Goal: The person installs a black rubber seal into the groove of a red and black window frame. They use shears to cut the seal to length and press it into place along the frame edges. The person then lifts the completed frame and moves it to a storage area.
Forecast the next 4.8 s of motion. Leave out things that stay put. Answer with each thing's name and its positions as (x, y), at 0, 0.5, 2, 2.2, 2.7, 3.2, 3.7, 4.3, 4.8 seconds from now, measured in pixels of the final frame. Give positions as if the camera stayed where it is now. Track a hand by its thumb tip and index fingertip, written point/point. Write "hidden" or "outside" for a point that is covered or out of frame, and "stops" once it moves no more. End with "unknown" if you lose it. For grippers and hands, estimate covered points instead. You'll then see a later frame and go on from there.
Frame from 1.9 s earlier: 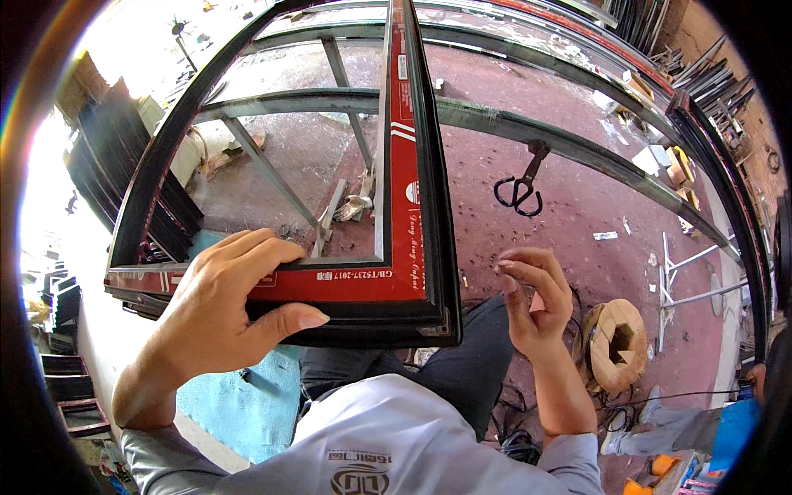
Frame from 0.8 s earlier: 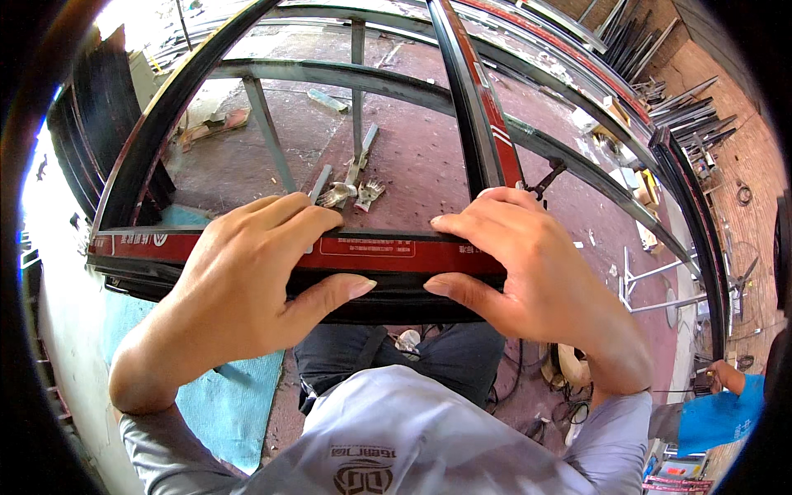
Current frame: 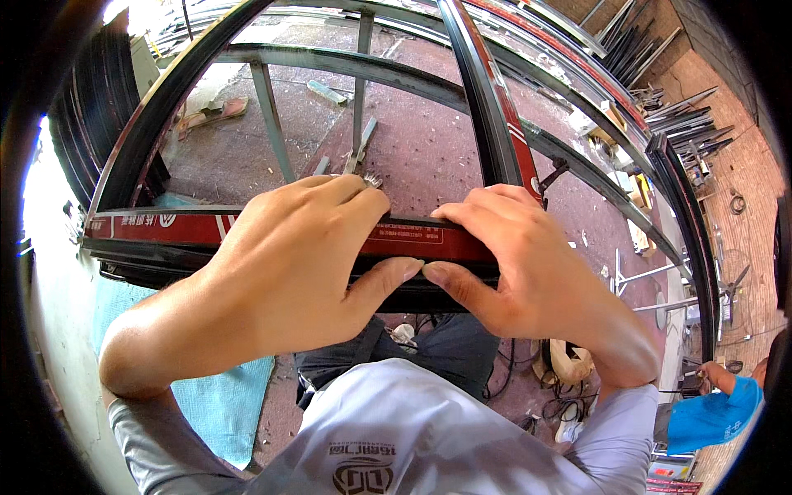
red and black window frame: (322, 126) (328, 127) (306, 123) (298, 125) (279, 129) (266, 142) (260, 144) (251, 136) (249, 139)
left hand: (393, 262)/(372, 218) (371, 269)/(350, 208) (285, 278)/(259, 208) (286, 277)/(255, 209) (244, 265)/(215, 209) (259, 270)/(224, 208) (197, 263)/(179, 204) (207, 264)/(180, 207) (212, 263)/(174, 211)
right hand: (435, 277)/(452, 222) (458, 266)/(461, 221) (462, 274)/(470, 217) (462, 273)/(469, 214) (460, 277)/(470, 212) stops

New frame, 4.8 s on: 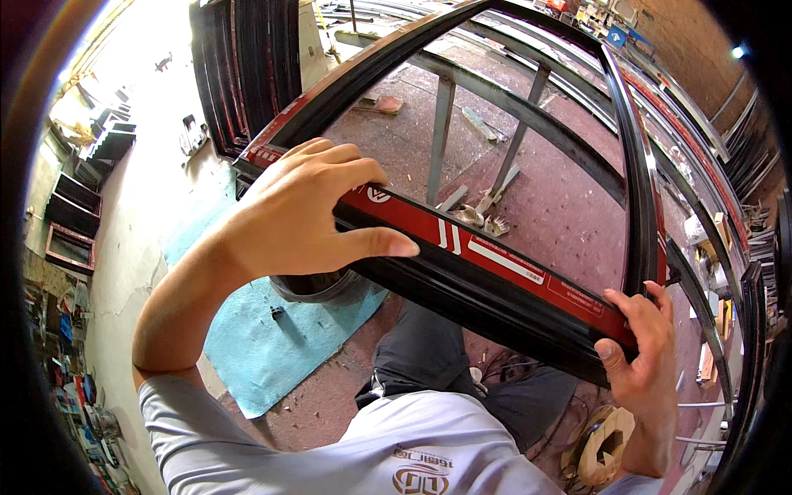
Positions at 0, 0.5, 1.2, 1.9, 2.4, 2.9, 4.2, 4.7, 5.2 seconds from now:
red and black window frame: (480, 163) (480, 166) (480, 161) (474, 146) (548, 135) (568, 153) (527, 184) (524, 185) (519, 183)
left hand: (402, 252)/(369, 185) (366, 238)/(362, 179) (313, 128)/(338, 138) (452, 293)/(441, 201) (445, 247)/(408, 190) (336, 116)/(345, 116) (463, 194)/(453, 178) stops

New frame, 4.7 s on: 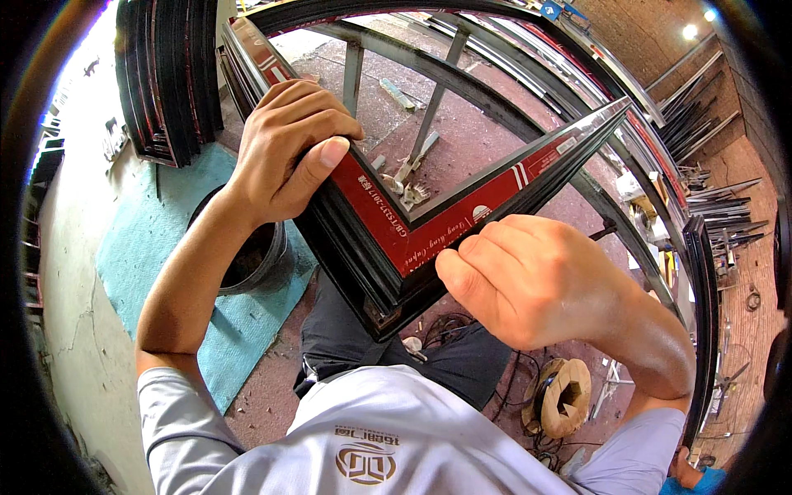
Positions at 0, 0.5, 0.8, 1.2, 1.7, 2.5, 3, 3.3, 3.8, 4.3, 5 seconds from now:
red and black window frame: (421, 130) (415, 129) (412, 126) (413, 126) (417, 125) (416, 127) (423, 132) (418, 130) (415, 128) (424, 128) (534, 110)
left hand: (350, 144)/(345, 137) (349, 143)/(347, 136) (342, 140)/(350, 137) (344, 141)/(348, 139) (346, 139)/(346, 139) (353, 172)/(352, 139) (361, 271)/(393, 182) (367, 273)/(392, 185) (371, 270)/(392, 183) (371, 270)/(389, 185) (385, 289)/(381, 199)
right hand: (472, 286)/(457, 262) (455, 276)/(462, 256) (455, 270)/(466, 245) (452, 278)/(463, 243) (466, 281)/(459, 258) (471, 304)/(460, 273) (471, 301)/(452, 270) (466, 301)/(445, 270) (463, 299)/(445, 270) (459, 302)/(440, 273) (531, 229)/(546, 196)

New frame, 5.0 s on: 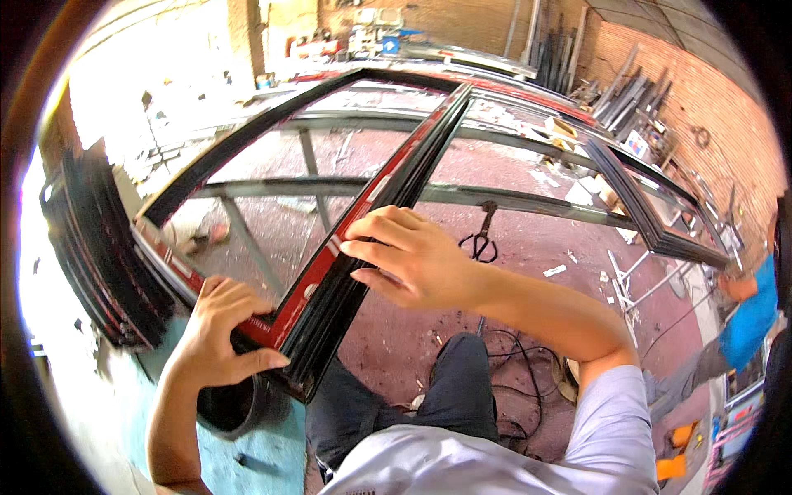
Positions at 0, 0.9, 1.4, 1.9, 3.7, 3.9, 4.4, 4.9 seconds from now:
red and black window frame: (309, 198) (323, 204) (367, 201) (371, 228) (384, 151) (354, 135) (137, 36) hidden
left hand: (288, 368)/(262, 313) (387, 349)/(364, 284) (359, 353)/(333, 285) (267, 236)/(236, 206) (303, 159)/(261, 177) (279, 159)/(240, 175) unknown
right hand: (359, 276)/(349, 249) (445, 195)/(466, 230) (524, 195)/(518, 175) (520, 168)/(512, 140) (474, 146)/(479, 160) (469, 128)/(473, 142) outside unknown

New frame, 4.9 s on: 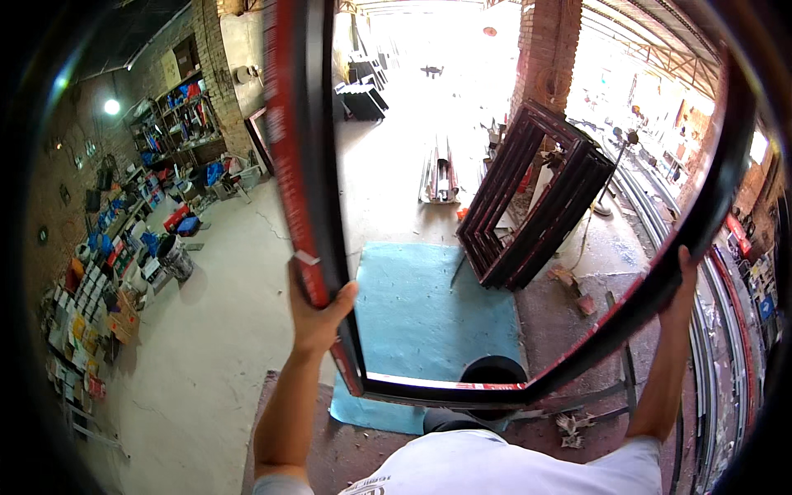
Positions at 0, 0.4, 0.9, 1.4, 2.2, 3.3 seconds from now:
red and black window frame: (495, 186) (364, 105) (322, 79) (317, 74) (326, 75) (319, 70)
left hand: (354, 279)/(314, 245) (265, 197)/(245, 189) (258, 136)/(248, 140) (284, 119)/(277, 120) (302, 90)/(296, 92) (296, 85)/(292, 87)
right hand: (686, 250)/(674, 243) (507, 162)/(519, 156) (404, 108)/(417, 100) (377, 78)/(390, 75) (371, 65)/(380, 64) (347, 58)/(343, 60)

